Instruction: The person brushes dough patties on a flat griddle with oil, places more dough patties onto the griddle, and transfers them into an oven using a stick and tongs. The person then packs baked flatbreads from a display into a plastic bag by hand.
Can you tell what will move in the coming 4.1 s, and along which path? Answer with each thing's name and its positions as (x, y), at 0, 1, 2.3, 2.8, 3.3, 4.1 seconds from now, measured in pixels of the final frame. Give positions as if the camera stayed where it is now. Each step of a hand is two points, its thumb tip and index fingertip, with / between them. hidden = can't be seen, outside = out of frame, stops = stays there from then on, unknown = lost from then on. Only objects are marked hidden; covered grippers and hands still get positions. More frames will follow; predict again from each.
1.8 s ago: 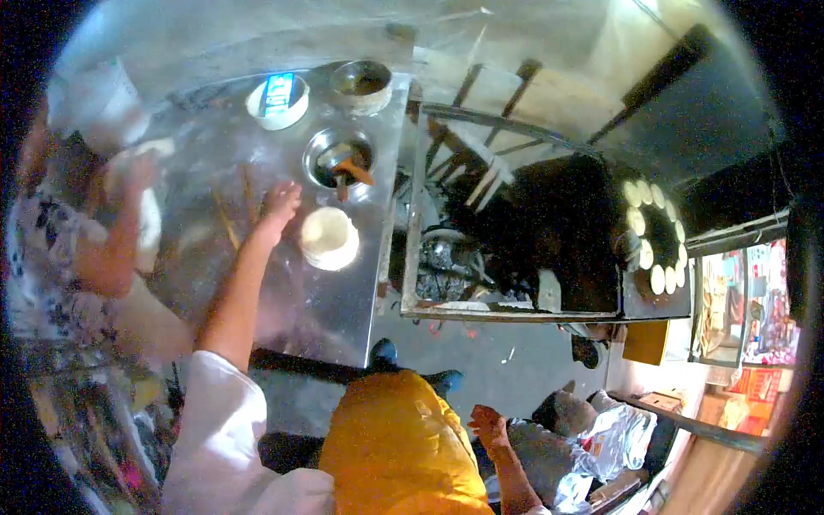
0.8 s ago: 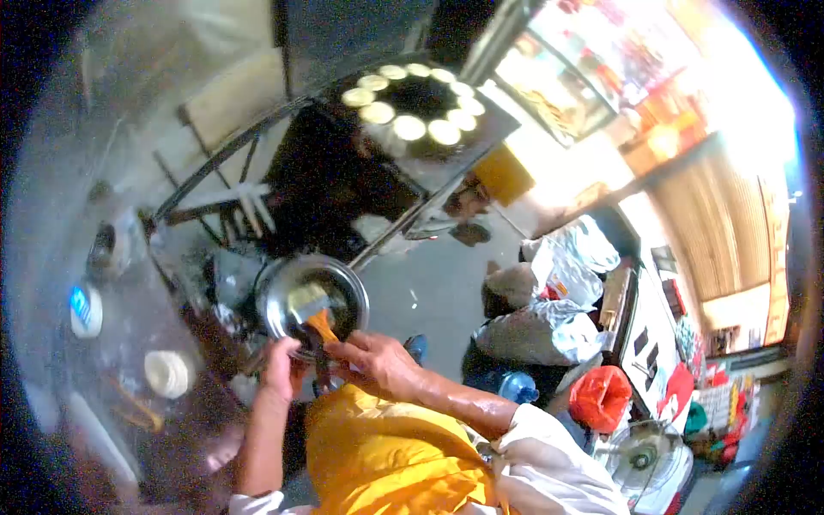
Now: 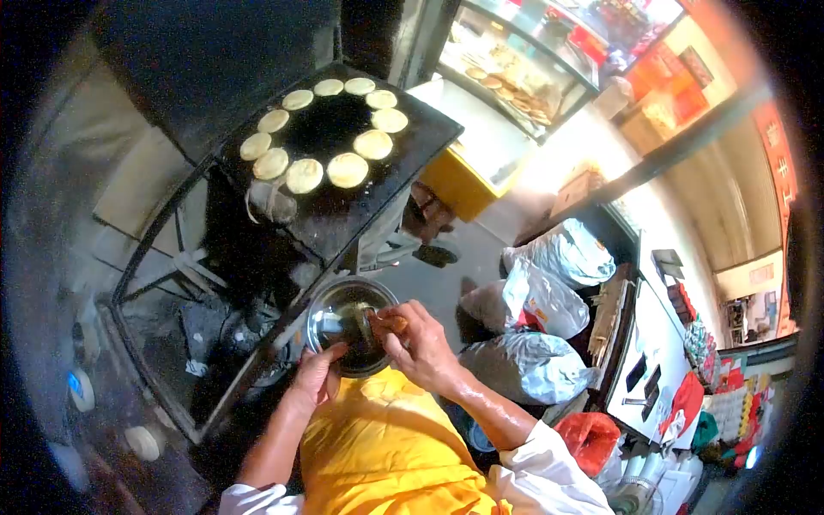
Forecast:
steel oil bowl: (353, 326) (307, 176) (322, 136) (325, 149) (314, 153) (301, 147)
brush with orange handle: (335, 337) (296, 204) (314, 161) (314, 179) (304, 181) (294, 172)
brush with brown handle: (382, 324) (346, 144) (332, 157) (336, 156) (335, 137) (342, 120)
left hand: (341, 344)/(342, 331) (300, 197)/(292, 192) (294, 157)/(324, 155) (290, 157)/(314, 168) (308, 164)/(305, 171) (293, 159)/(296, 169)
right hand: (390, 333)/(388, 314) (356, 127)/(356, 133) (331, 180)/(321, 157) (356, 168)/(335, 155) (350, 121)/(349, 124) (363, 107)/(359, 110)

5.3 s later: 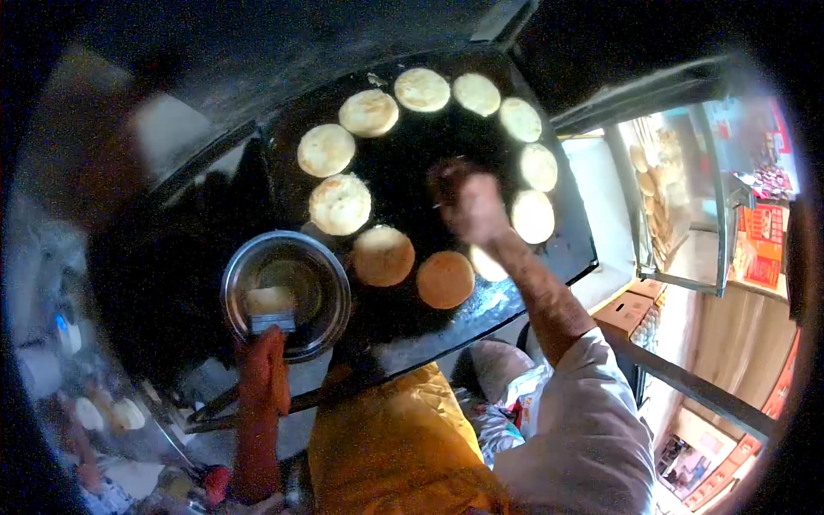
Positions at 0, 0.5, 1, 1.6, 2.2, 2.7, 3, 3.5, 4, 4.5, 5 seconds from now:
steel oil bowl: (286, 296) (298, 296) (287, 302) (290, 333) (265, 393) (115, 398) (95, 372) (97, 379) stops
brush with orange handle: (273, 339) (283, 339) (272, 341) (271, 365) (266, 424) (128, 419) (100, 387) (107, 393) stops
brush with brown handle: (447, 184) (505, 202) (415, 160) (453, 209) (282, 401) (120, 398) (97, 371) (101, 373) (101, 373) (101, 373) hidden
stack of raw dough patties: (127, 413) (127, 413) (127, 413) (127, 413) (127, 413) (127, 413) (127, 413) (132, 417) (127, 434) (135, 449) (197, 510)
left hand: (274, 336)/(263, 321) (291, 343)/(279, 322) (274, 346)/(261, 326) (268, 360)/(278, 341) (261, 422)/(266, 408) (126, 423)/(122, 409) (96, 391)/(98, 379) (142, 403)/(136, 396) (147, 416)/(140, 409) (141, 434)/(148, 424) (197, 463)/(215, 463)
right hand: (450, 203)/(444, 185) (516, 230)/(513, 209) (440, 187)/(436, 177) (469, 235)/(472, 223) (306, 505)/(287, 487) (322, 450)/(326, 439) (268, 463)/(268, 449) (142, 411)/(152, 397) (133, 416)/(141, 401) (149, 433)/(155, 414) (215, 496)/(221, 465)

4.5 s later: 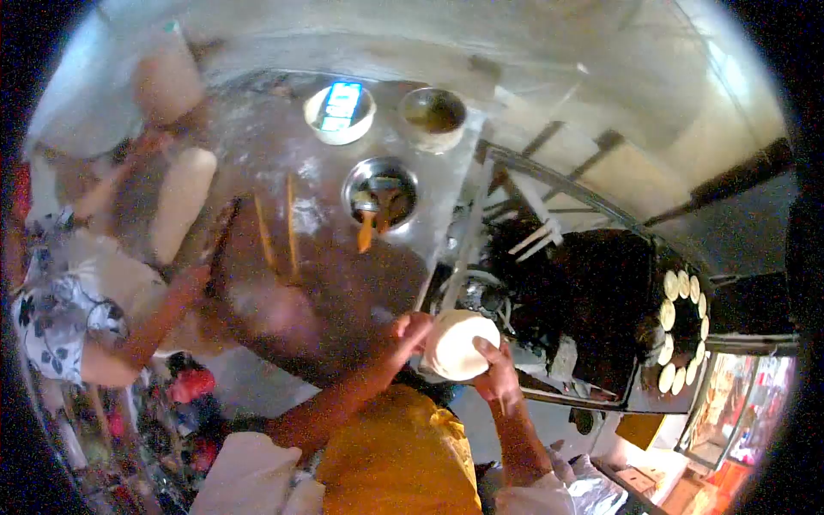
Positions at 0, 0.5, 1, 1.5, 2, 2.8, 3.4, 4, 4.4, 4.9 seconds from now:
stack of raw dough patties: (462, 344) (596, 448) (650, 453) (684, 393) (701, 381) (696, 376) (701, 375) (705, 371) stops
raw white dough patty: hidden hidden hidden (649, 382) (693, 309) stops
raw white dough patty: hidden hidden hidden hidden hidden (678, 376) (692, 343) (692, 343) (692, 343) (676, 336)
raw white dough patty: hidden hidden hidden hidden hidden hidden hidden (675, 375) (696, 353) (696, 335)
left hand: (428, 327)/(429, 321) (559, 408)/(577, 413) (622, 424)/(621, 427) (655, 368)/(655, 374) (676, 368)/(673, 371) (673, 362)/(669, 366) (676, 357)/(674, 363) (686, 363)/(680, 361) (680, 356)/(678, 359) (683, 354)/(679, 357)
right hand: (480, 340)/(474, 325) (588, 442)/(595, 414) (635, 447)/(642, 438) (684, 385)/(679, 379) (689, 380)/(690, 362) (684, 375)/(681, 364) (688, 370)/(683, 366) (692, 379)/(694, 375) (714, 361)/(711, 357) (672, 360)/(674, 351)

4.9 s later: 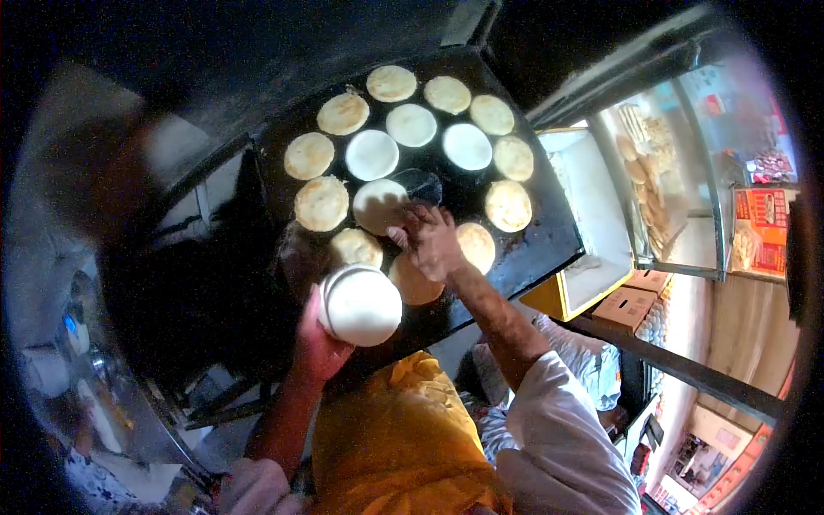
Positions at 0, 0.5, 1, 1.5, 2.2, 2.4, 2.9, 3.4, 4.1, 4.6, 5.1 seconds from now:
stack of raw dough patties: (360, 305) (369, 285) (382, 299) hidden hidden hidden hidden hidden hidden hidden hidden
raw white dough patty: (381, 206) (378, 207) (378, 207) (378, 207) (378, 207) (378, 207) (363, 198) stops
raw white dough patty: hidden (374, 288) (423, 169) stops
raw white dough patty: hidden hidden (390, 295) (458, 205) (462, 198) (465, 203) stops
raw white dough patty: hidden hidden hidden (367, 292) (425, 233) (423, 234) (412, 229) stops
browned flatbread: (472, 248) (472, 248) (472, 248) (472, 248) (472, 248) (472, 248) (472, 248) (472, 248) (480, 268) (475, 258) (475, 258)
browned flatbread: (415, 278) (415, 278) (415, 278) (415, 278) (422, 276) (417, 294) (416, 295) (416, 295) (416, 295) (414, 281) (413, 279)
left hand: (317, 288)/(349, 276) (341, 276)/(365, 255) (352, 282)/(377, 268) (351, 279)/(363, 265) (428, 301)/(432, 275) (429, 321)/(426, 304) (377, 234)/(363, 211) (419, 213)/(415, 180) (342, 262)/(335, 220) (407, 351)/(418, 307) (317, 394)/(316, 386)
right hand: (409, 244)/(412, 222) (397, 288)/(409, 273) (405, 276)/(407, 272) (488, 221)/(497, 211) (462, 234)/(466, 212) (458, 233)/(472, 209) (418, 273)/(423, 235) (447, 249)/(466, 211) (463, 305)/(484, 270) (451, 386)/(474, 363) (538, 458)/(545, 456)

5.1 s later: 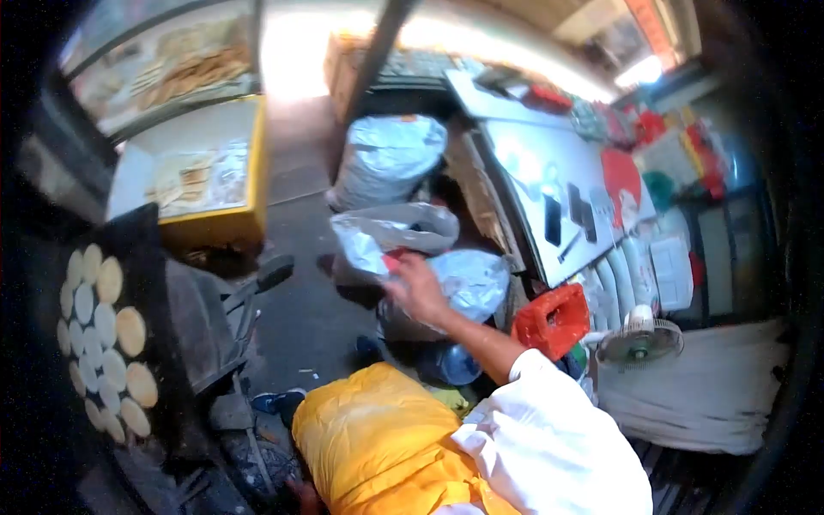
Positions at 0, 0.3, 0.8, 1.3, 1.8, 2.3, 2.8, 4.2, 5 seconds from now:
black flat griddle: (116, 341) (116, 341) (116, 341) (116, 341) (116, 341) (116, 341) (116, 341) (121, 361) (180, 485)
left hand: (294, 471)/(291, 467) (330, 461)/(329, 460) (404, 443)/(387, 428) outside/(401, 506) outside outside outside (153, 456)/(152, 455) outside
right hand: (394, 287)/(400, 273) (553, 243)/(563, 241) (406, 408)/(394, 406) (404, 479)/(412, 473) (379, 449)/(380, 434) outside outside (354, 502)/(363, 492) outside/(303, 512)

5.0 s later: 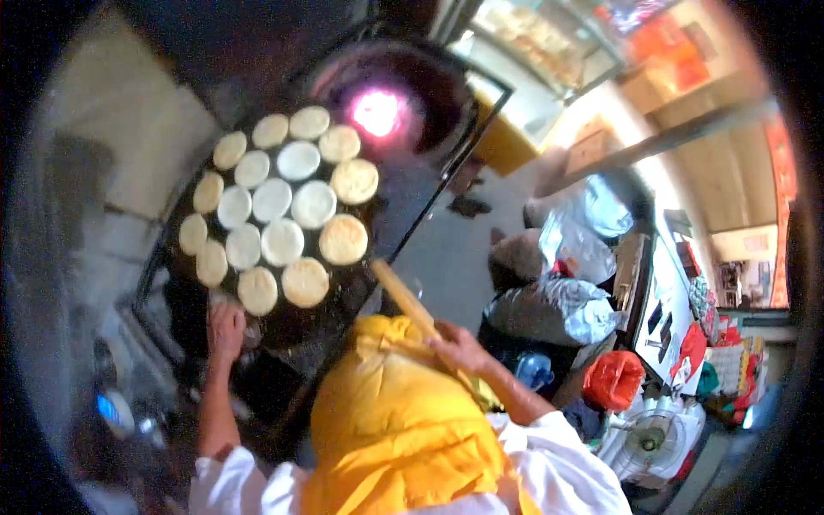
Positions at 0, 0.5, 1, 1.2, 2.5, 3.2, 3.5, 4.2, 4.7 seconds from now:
wooden tongs: (415, 309) (425, 274) (365, 247) (392, 223) (371, 178) (458, 129) (450, 115) (424, 168) (383, 257)
black flat griddle: (286, 225) (266, 255) stops
browned flatbread: (344, 239) (344, 239) (323, 219) (352, 195) (372, 156) stops
browned flatbread: (355, 180) (355, 180) (355, 180) (355, 180) (320, 151) (419, 124) (416, 129) (406, 152) (406, 152)
browned flatbread: (305, 282) (305, 282) (305, 282) (305, 282) (305, 282) (305, 282) (305, 282) (305, 282) (332, 278)
left hand: (240, 317)/(236, 320) (282, 385)/(280, 383) (405, 426)/(403, 424) (402, 414)/(401, 412) (411, 359)/(415, 357) (414, 353)/(418, 351) (428, 346)/(428, 343) (416, 346)/(417, 343) (409, 396)/(415, 388)
right hand: (427, 345)/(433, 330) (442, 296)/(441, 296) (382, 264)/(389, 273) (404, 245)/(409, 256) (393, 204)/(395, 215) (459, 155)/(459, 165) (461, 150)/(452, 148) (470, 184)/(466, 196) (409, 270)/(413, 267)

